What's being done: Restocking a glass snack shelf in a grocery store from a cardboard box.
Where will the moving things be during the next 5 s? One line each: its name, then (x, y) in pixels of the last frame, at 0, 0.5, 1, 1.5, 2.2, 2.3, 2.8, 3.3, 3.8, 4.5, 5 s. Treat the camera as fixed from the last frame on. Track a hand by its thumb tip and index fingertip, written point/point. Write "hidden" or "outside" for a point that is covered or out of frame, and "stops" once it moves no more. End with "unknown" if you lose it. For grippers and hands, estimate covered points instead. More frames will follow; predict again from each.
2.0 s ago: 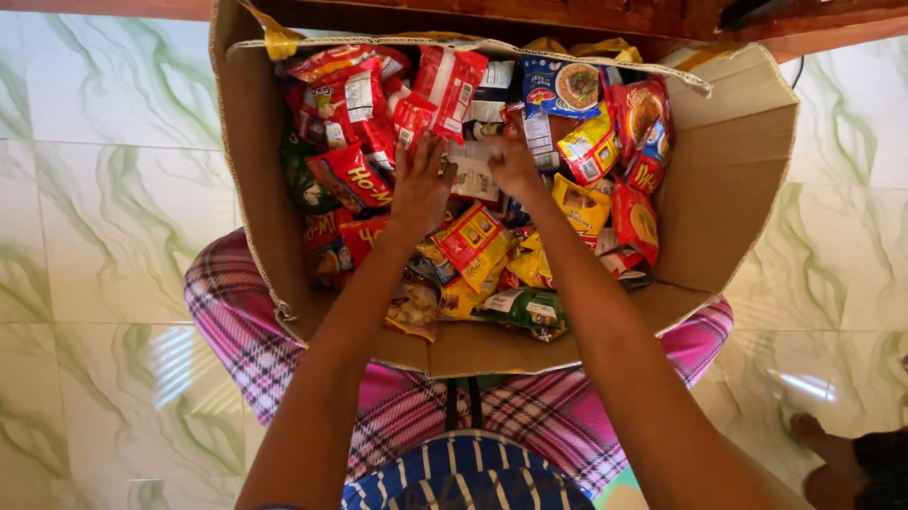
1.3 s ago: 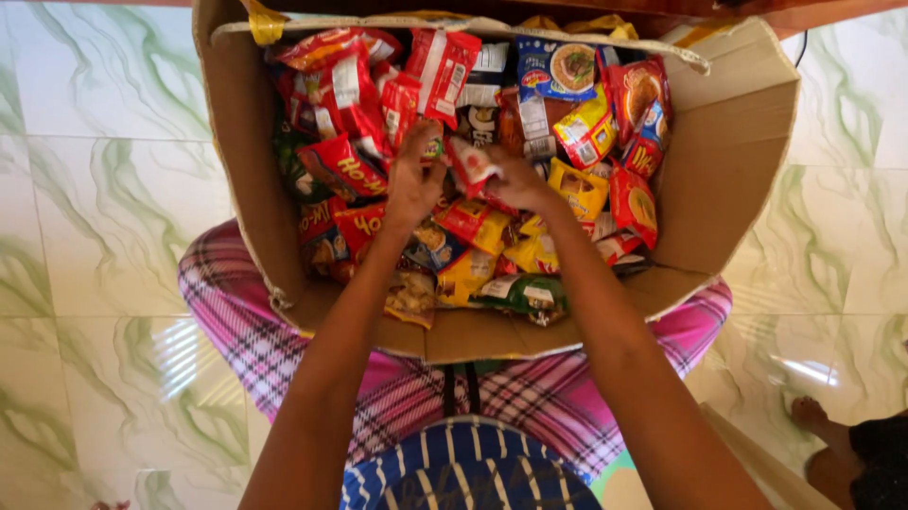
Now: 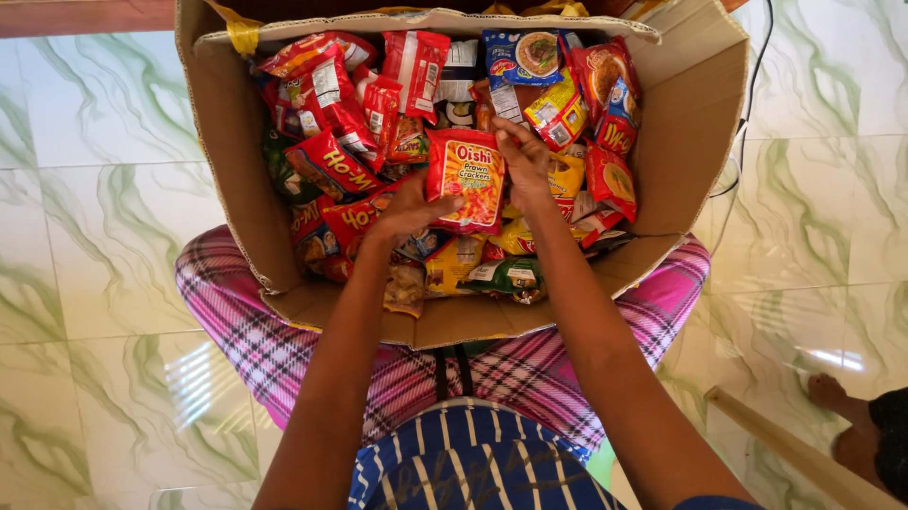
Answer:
red Oishi prawn crackers packet: (465, 180) (448, 160) (433, 160) (460, 173) (482, 128) (491, 82) outside outside outside outside outside
left hand: (462, 199)/(456, 177) (434, 161)/(428, 150) (387, 149)/(389, 149) (411, 145)/(411, 160) (424, 120)/(414, 104) (450, 117)/(428, 81) outside outside outside outside outside
right hand: (497, 130)/(493, 120) (467, 168)/(470, 157) (485, 151)/(484, 150) (514, 128)/(510, 143) (482, 135)/(490, 108) (504, 100)/(511, 72) outside outside outside outside outside

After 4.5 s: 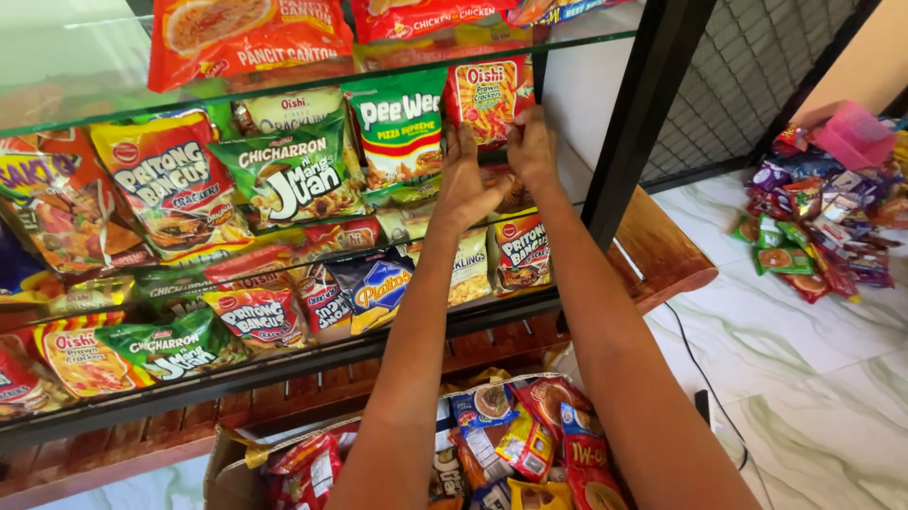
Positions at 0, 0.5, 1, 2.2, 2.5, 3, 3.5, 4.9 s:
green Pee Wee snack packet: (399, 130) (414, 154) (393, 157) (400, 135) (398, 145) (401, 130) stops
left hand: (508, 181)/(461, 126) (496, 162)/(465, 134) (489, 165)/(478, 157) (482, 160)/(471, 164) (468, 169)/(465, 159) (465, 171)/(462, 147) (459, 161)/(431, 126) (464, 230)/(470, 192)
right hand: (511, 126)/(525, 119) (514, 145)/(517, 119) (418, 152)/(423, 99) (428, 126)/(438, 86) (463, 137)/(462, 108) (461, 157)/(469, 110) (459, 158)/(464, 106) (478, 222)/(467, 174)

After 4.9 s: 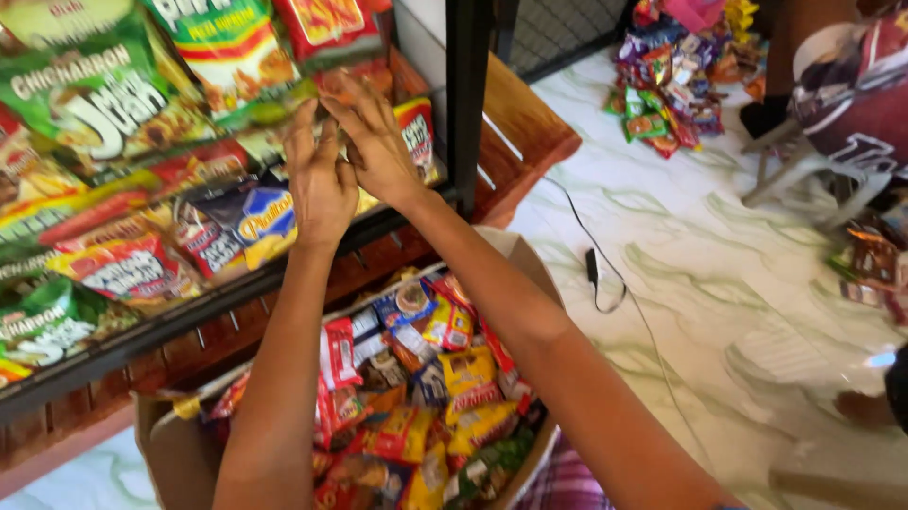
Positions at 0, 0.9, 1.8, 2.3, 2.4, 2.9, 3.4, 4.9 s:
brown Chicharron ni Mang Juan packet: (407, 346) (407, 346) (407, 346) (407, 346) (407, 346) (396, 344) (343, 401) (336, 286)
blue noodle packet: (404, 303) (404, 303) (404, 303) (404, 303) (404, 303) (375, 325) (350, 318) (350, 318)
small yellow and red snack packet: (448, 322) (448, 322) (423, 321) (372, 399) (368, 390) (362, 400) hidden hidden
left hand: (334, 159)/(330, 117) (376, 426)/(370, 402) (402, 454)/(393, 427) (399, 450)/(391, 426) (396, 448)/(389, 422) (380, 431)/(375, 413) (358, 404)/(359, 407) (337, 307)/(298, 283)
right hand: (349, 148)/(321, 97) (430, 358)/(416, 345) (442, 365)/(440, 339) (399, 412)/(396, 409) (401, 381)/(392, 370) (432, 362)/(435, 352) (389, 370)/(393, 358) (383, 282)/(398, 226)

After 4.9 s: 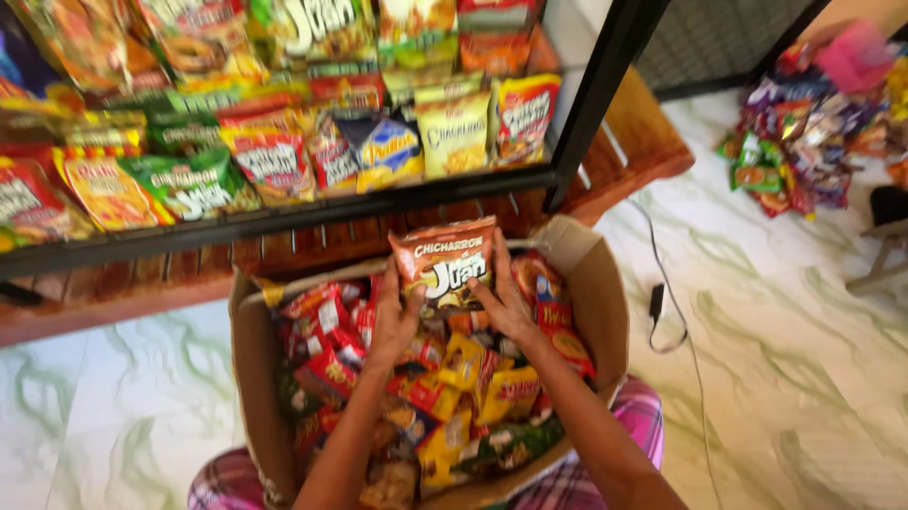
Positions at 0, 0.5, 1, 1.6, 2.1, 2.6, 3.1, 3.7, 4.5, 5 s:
brown Chicharron ni Mang Juan packet: (448, 266) (503, 62) (517, 46) (529, 18) (528, 18) (537, 7) outside outside outside outside
left hand: (424, 286)/(395, 254) (473, 96)/(455, 44) (487, 69)/(476, 17) (509, 88)/(474, 34) (514, 90)/(475, 37) (512, 86)/(475, 33) (502, 80)/(484, 23) (507, 80)/(489, 30) (501, 85)/(488, 32) (456, 234)/(456, 188)
right hand: (471, 277)/(499, 229) (525, 83)/(557, 32) (510, 66)/outside (534, 56)/outside (547, 49)/outside (517, 51)/(534, 23) (509, 50)/outside (508, 50)/outside (522, 73)/(515, 29) (480, 220)/(462, 186)

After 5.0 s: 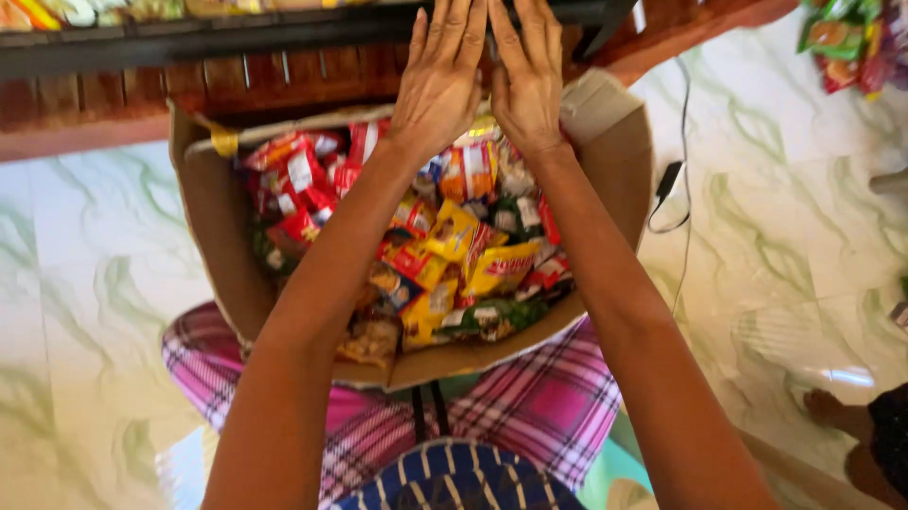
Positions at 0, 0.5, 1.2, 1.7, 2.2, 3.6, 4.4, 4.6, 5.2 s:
yellow Loaded snack packet: (457, 234) (437, 232) (417, 231) (408, 232) (444, 237) outside outside outside outside
left hand: (473, 76)/outside (437, 231)/(429, 193) (404, 226)/(405, 226) (366, 224)/(378, 233) (396, 218)/(385, 208) outside outside outside outside
right hand: (511, 60)/outside (450, 209)/(437, 183) (443, 198)/(457, 179) (442, 200)/(446, 201) (446, 200)/(445, 199) outside outside outside outside

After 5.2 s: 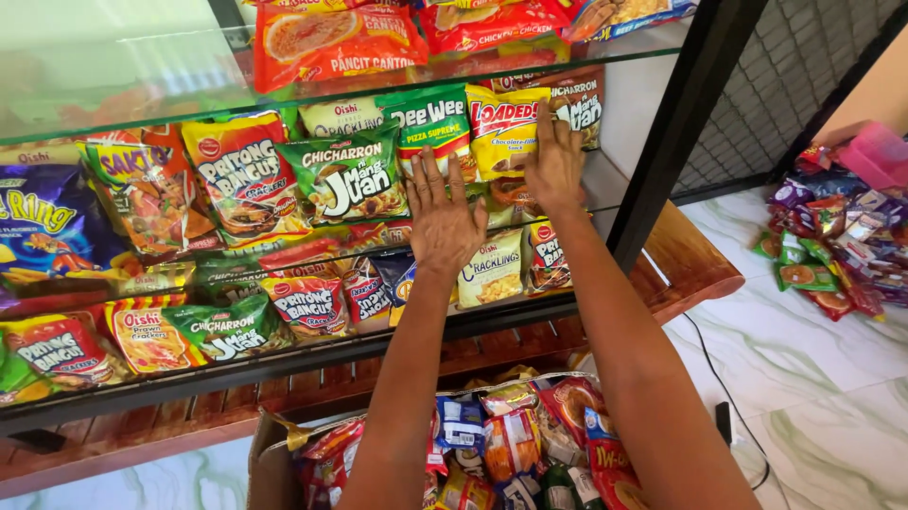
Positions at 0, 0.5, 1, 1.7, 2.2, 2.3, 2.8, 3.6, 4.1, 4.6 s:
yellow Loaded snack packet: outside outside outside outside outside outside outside outside (498, 508) (495, 502)
left hand: (480, 197)/(447, 153) (482, 190)/(448, 148) (484, 193)/(451, 151) (476, 296)/(475, 255) (482, 477)/(469, 436) (480, 492)/(464, 453) outside/(505, 505) (487, 502)/(453, 482) outside/(481, 488) (468, 488)/(472, 489)
right hand: (532, 154)/(547, 99) (525, 147)/(541, 99) (528, 150)/(550, 93) (495, 265)/(474, 235) (482, 455)/(464, 431) (478, 474)/(461, 449) (506, 504)/(526, 495) (481, 477)/(472, 482) (509, 483)/(506, 464) (504, 446)/(505, 454)

